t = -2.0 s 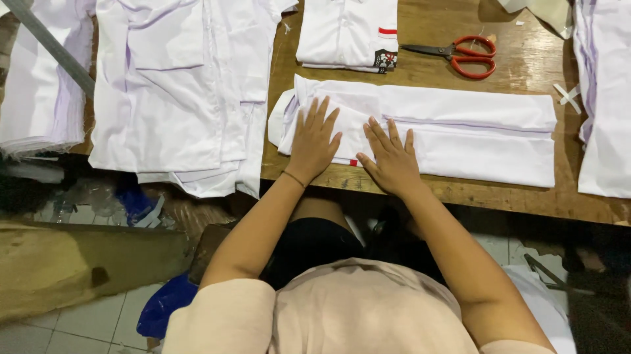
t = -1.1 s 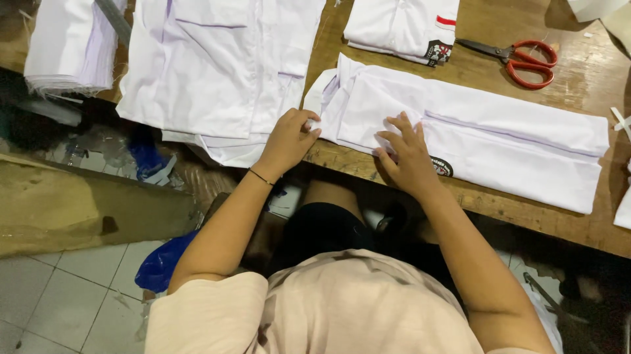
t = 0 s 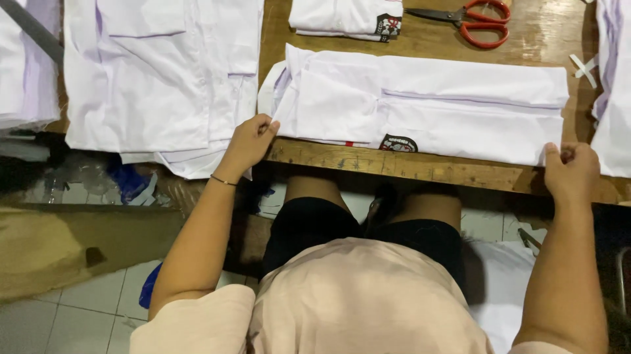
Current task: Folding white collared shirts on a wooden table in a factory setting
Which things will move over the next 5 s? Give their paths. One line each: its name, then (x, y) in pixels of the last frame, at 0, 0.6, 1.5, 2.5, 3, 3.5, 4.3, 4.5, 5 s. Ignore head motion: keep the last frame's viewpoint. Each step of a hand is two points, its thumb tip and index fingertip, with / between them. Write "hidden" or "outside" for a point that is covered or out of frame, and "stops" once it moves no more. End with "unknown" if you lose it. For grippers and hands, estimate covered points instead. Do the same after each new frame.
white collared shirt with flag patch and badge: (414, 106) (413, 108) (414, 112) (416, 114) (416, 114) (416, 114) (405, 110) (414, 106) (400, 110)
left hand: (277, 123)/(268, 136) (275, 126)/(271, 144) (280, 142)/(267, 151) (364, 136)/(355, 101) (364, 132)/(359, 98) (515, 126)/(536, 102) (518, 89)/(536, 78) (532, 80)/(536, 74) (470, 64)/(489, 69)
right hand: (552, 144)/(559, 150) (561, 151)/(565, 153) (556, 155)/(563, 158) (497, 147)/(514, 123) (544, 136)/(575, 109) (544, 146)/(578, 141) (536, 155)/(552, 156) (542, 158)/(552, 153) (499, 162)/(498, 156)

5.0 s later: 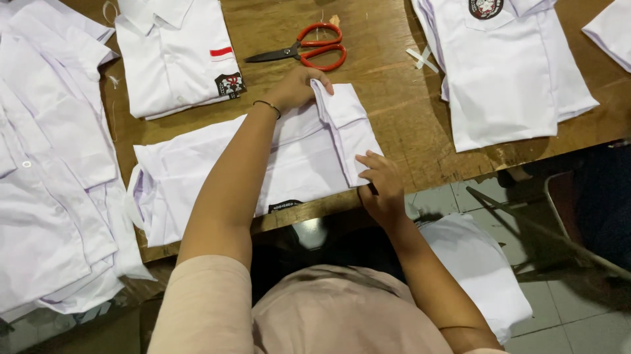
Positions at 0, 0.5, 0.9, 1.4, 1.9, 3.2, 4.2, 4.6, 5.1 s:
white collared shirt with flag patch and badge: (264, 162) (264, 164) (263, 165) (264, 167) (261, 169) (259, 170) (221, 177) (207, 159) (189, 175)
left hand: (316, 92)/(332, 93) (343, 94)/(340, 89) (364, 91)/(338, 89) (359, 92)/(349, 89) (377, 135)/(377, 111) (358, 88)/(356, 86) (308, 129)/(305, 111) (181, 142)/(190, 129) (158, 149)/(169, 133)
right hand: (368, 180)/(362, 177) (361, 179)/(352, 175) (360, 181)/(352, 177) (353, 184)/(350, 182) (363, 191)/(359, 180) (381, 187)/(378, 183) (324, 141)/(310, 128) (184, 269)/(180, 253) (181, 233)/(208, 202)

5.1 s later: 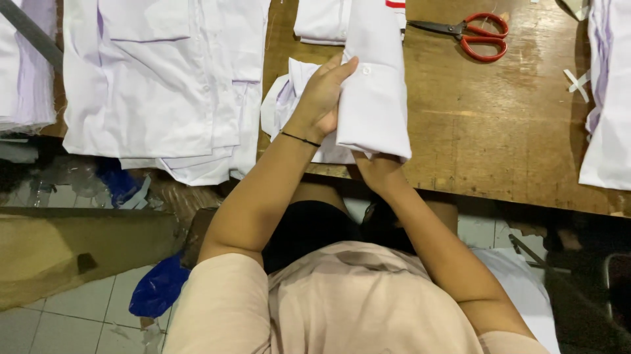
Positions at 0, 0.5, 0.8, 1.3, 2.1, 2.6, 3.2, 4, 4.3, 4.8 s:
white collared shirt with flag patch and badge: (360, 98) (338, 104) (335, 102) (337, 102) (336, 107) (335, 108) (408, 94) (401, 117) (403, 114) (410, 113)
left hand: (358, 61)/(364, 52) (297, 85)/(302, 78) (299, 82)/(299, 82) (288, 93)/(300, 63) (296, 75)/(281, 49) (292, 78)/(287, 55) (352, 70)/(351, 47) (350, 66)/(354, 62) (359, 74)/(359, 72) (366, 78)/(365, 82)
right hand: (341, 145)/(357, 131) (326, 167)/(349, 166) (333, 183)/(343, 164) (328, 152)/(326, 144) (294, 162)/(285, 128) (316, 152)/(298, 127) (483, 55)/(474, 62) (338, 170)/(344, 131) (350, 183)/(347, 145) (370, 188)/(363, 153)

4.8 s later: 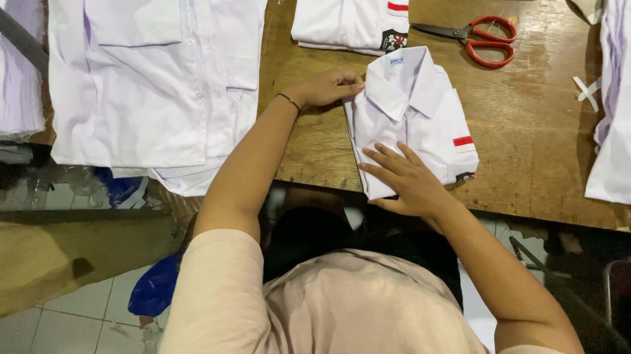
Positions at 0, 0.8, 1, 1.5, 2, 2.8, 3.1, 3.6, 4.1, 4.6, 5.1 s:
white collared shirt with flag patch and badge: (410, 126) (410, 127) (413, 128) (419, 127) (421, 130) (431, 122) (431, 122) (422, 127) (424, 128) (425, 129) (412, 129)
left hand: (365, 86)/(364, 90) (347, 85)/(336, 85) (359, 90)/(347, 91) (357, 74)/(367, 72) (450, 63)/(430, 64) (474, 58)/(483, 48) (429, 158)/(432, 130) (420, 190)/(429, 168) (426, 189)/(430, 183) (427, 205)/(431, 192) (422, 187)/(432, 158)
right hand: (367, 202)/(360, 166) (370, 205)/(360, 171) (370, 204)/(361, 170) (403, 187)/(402, 170) (475, 147)/(483, 146) (488, 142)/(490, 142) (439, 151)/(430, 129) (459, 175)/(465, 164) (456, 184)/(452, 181) (469, 185)/(470, 183) (431, 169)/(432, 139)

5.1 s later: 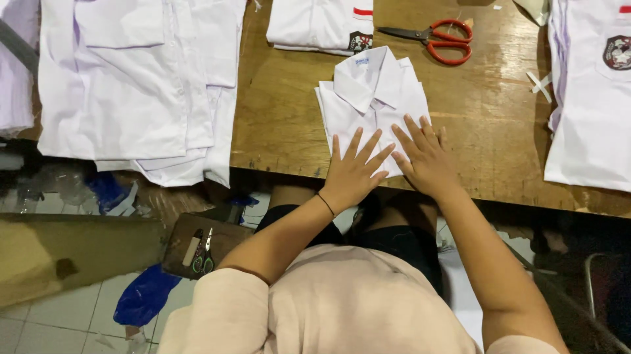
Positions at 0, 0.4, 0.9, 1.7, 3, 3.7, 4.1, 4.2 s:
white collared shirt with flag patch and badge: (375, 116) (375, 116) (374, 118) (368, 117) (333, 8) outside outside outside
left hand: (386, 171)/(392, 142) (360, 156)/(361, 139) (322, 88)/(318, 83) (311, 98)/(307, 91) (279, 8)/outside outside outside outside
right hand: (392, 153)/(393, 126) (367, 170)/(378, 132) (330, 180)/(327, 148) (352, 162)/(349, 140) (399, 3)/outside outside outside outside

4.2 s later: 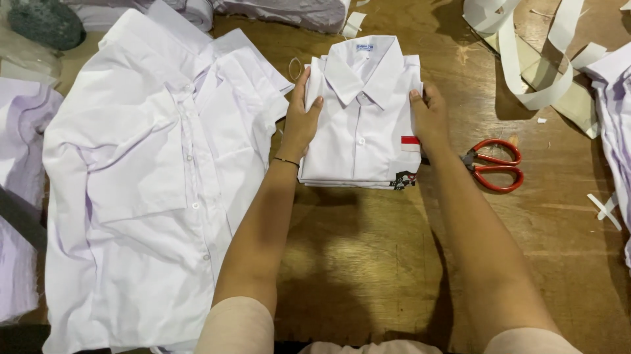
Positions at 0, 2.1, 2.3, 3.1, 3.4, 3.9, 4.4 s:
white collared button-up shirt: (153, 187) (153, 187) (153, 187) (153, 187) (173, 195) (187, 170) (142, 195)
left hand: (320, 100)/(308, 69) outside unknown

